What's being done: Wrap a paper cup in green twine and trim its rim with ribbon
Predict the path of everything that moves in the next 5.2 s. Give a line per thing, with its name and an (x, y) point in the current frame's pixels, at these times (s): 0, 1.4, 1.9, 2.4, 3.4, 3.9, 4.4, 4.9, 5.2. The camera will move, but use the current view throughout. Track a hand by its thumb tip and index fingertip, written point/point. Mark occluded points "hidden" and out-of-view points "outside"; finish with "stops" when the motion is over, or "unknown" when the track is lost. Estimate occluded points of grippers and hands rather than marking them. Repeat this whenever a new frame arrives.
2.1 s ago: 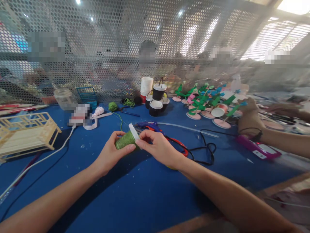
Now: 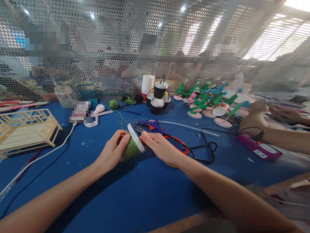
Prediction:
paper cup wrapped in green twine: (132, 147) (128, 138) (133, 129) (131, 132) (126, 141) (125, 143) (119, 145) (116, 142) (115, 142)
short white ribbon strip: (136, 138) (132, 138) (133, 139) (133, 143) (131, 149) (131, 152) (125, 154) (122, 149) (122, 148)
blue hot glue gun: (152, 126) (152, 126) (152, 126) (152, 126) (151, 125) (153, 111) (151, 132) (155, 139) (156, 140)
left hand: (129, 135)/(131, 137) (126, 135)/(123, 136) (130, 150)/(130, 155) (131, 144)/(132, 142) (132, 151)/(128, 133) (132, 156)/(128, 134) (127, 157)/(122, 136) (123, 152)/(118, 139) (122, 151)/(117, 139)
right hand: (140, 132)/(145, 147) (135, 143)/(139, 150) (136, 139)/(138, 144) (135, 141)/(136, 146) (156, 129)/(158, 131) (156, 125)/(156, 123) (152, 144)/(149, 146) (152, 149)/(156, 151) (153, 148)/(156, 151)

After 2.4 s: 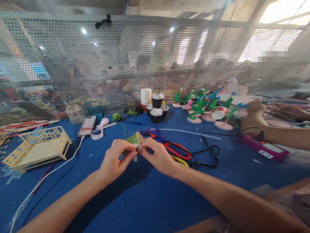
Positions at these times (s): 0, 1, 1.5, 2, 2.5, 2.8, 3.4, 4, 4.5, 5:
paper cup wrapped in green twine: (134, 140) (130, 150) (129, 151) (124, 154) (122, 151) (121, 151) (123, 152) (122, 151) (121, 150) (125, 152)
short white ribbon strip: (137, 151) (136, 157) (136, 160) (131, 162) (128, 158) (127, 157) (129, 160) (128, 158) (128, 156) (131, 161)
blue hot glue gun: (154, 135) (153, 133) (152, 121) (152, 138) (157, 145) (158, 145) (159, 143) (160, 144) (160, 146) (160, 141)
left hand: (134, 151)/(135, 149) (137, 159)/(132, 142) (136, 163)/(132, 143) (132, 164)/(126, 145) (129, 160)/(123, 149) (128, 159)/(122, 148) (131, 163)/(125, 147) (129, 160)/(124, 147) (129, 158)/(123, 148) (132, 164)/(126, 146)
right hand: (138, 149)/(140, 154) (158, 137)/(160, 139) (156, 133)/(156, 131) (153, 150)/(151, 152) (154, 155)/(158, 157) (155, 154)/(158, 157) (155, 152)/(160, 155) (155, 153)/(164, 157) (155, 155)/(164, 159) (155, 150)/(163, 155)

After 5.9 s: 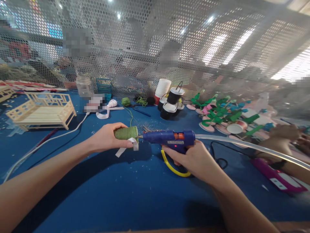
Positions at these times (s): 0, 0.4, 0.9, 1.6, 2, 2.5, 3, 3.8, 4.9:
paper cup wrapped in green twine: (126, 134) (125, 133) (126, 135) (129, 139) (129, 139) (126, 132) (128, 135) (132, 140) (136, 149)
short white ribbon strip: (132, 142) (131, 141) (132, 142) (134, 149) (134, 150) (132, 139) (133, 142) (136, 148) (137, 142)
blue hot glue gun: (172, 138) (172, 140) (172, 137) (171, 133) (171, 130) (166, 123) (158, 127) (163, 130) (163, 130)
left hand: (133, 144)/(129, 134) (132, 143)/(129, 133) (133, 146)/(129, 131) (135, 152)/(133, 130) (134, 152)/(132, 129) (135, 141)/(128, 128) (135, 144)/(129, 131) (139, 151)/(135, 137) (137, 141)/(135, 146)
right hand: (163, 146)/(163, 148) (165, 148)/(173, 156) (164, 146)/(163, 148) (162, 142)/(172, 150) (162, 138)/(167, 147) (163, 128)/(167, 135) (157, 130)/(162, 131) (147, 153)/(143, 145) (147, 150)/(149, 153)

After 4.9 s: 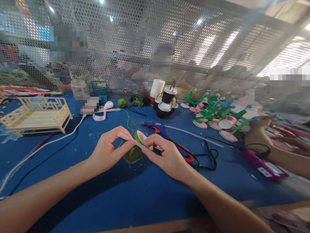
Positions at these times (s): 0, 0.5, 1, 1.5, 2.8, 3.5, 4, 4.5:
paper cup wrapped in green twine: (134, 149) (131, 154) (131, 158) (130, 155) (133, 147) stops
short white ribbon strip: (134, 142) (135, 144) (135, 147) (138, 145) (138, 140) (138, 141) (138, 142) (140, 139)
left hand: (134, 141)/(132, 145) (135, 138)/(130, 143) (136, 138)/(129, 139) (134, 132)/(143, 151) (141, 149)/(138, 137) (141, 159)/(136, 133) (139, 160)/(137, 134) (143, 147)/(140, 141)
right hand: (144, 148)/(146, 151) (144, 153)/(145, 156) (144, 156)/(144, 160) (140, 162)/(140, 150) (142, 148)/(146, 155) (140, 149)/(144, 154) (140, 149)/(144, 154) (148, 139)/(146, 149)

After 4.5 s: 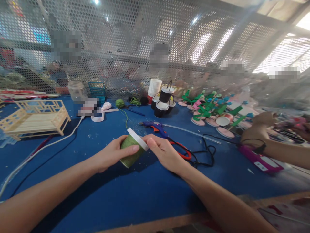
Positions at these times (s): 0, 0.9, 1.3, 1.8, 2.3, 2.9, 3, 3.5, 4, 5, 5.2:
paper cup wrapped in green twine: (132, 149) (131, 151) (130, 150) (129, 144) (126, 146) (129, 147) (129, 148) (131, 149) (125, 144) (123, 141) (124, 142)
short white ribbon strip: (138, 138) (138, 136) (138, 137) (137, 142) (134, 153) (136, 151) (137, 152) (138, 152) (133, 150) (131, 146) (131, 147)
blue hot glue gun: (157, 127) (157, 127) (157, 127) (157, 127) (157, 127) (157, 127) (157, 127) (154, 126) (158, 125) (160, 137) (160, 137)
left hand: (141, 146)/(138, 141) (132, 133)/(143, 149) (132, 131)/(142, 148) (138, 154)/(134, 131) (133, 147)/(134, 154) (137, 156)/(133, 141) (136, 156)/(132, 140) (136, 156)/(133, 140) (133, 151)/(130, 138) stops
right hand: (145, 138)/(144, 149) (145, 140)/(145, 148) (145, 143)/(145, 151) (137, 150)/(141, 153) (135, 152)/(133, 154) (137, 157)/(133, 156) (143, 155)/(137, 153) (153, 132)/(163, 133) (156, 138)/(155, 140) (155, 148)/(164, 153) (155, 147)/(163, 153)

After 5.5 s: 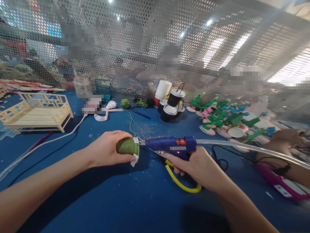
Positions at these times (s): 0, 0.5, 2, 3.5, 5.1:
blue hot glue gun: (173, 146) (173, 148) (174, 148) (177, 149) (182, 141)
left hand: (135, 158)/(133, 140) (135, 156)/(133, 140) (136, 156)/(133, 139) (137, 151)/(132, 139) unknown
right hand: (162, 156)/(173, 165) (164, 158)/(166, 161) (163, 156)/(177, 167) (165, 159)/(176, 169) (167, 148)/(167, 155)

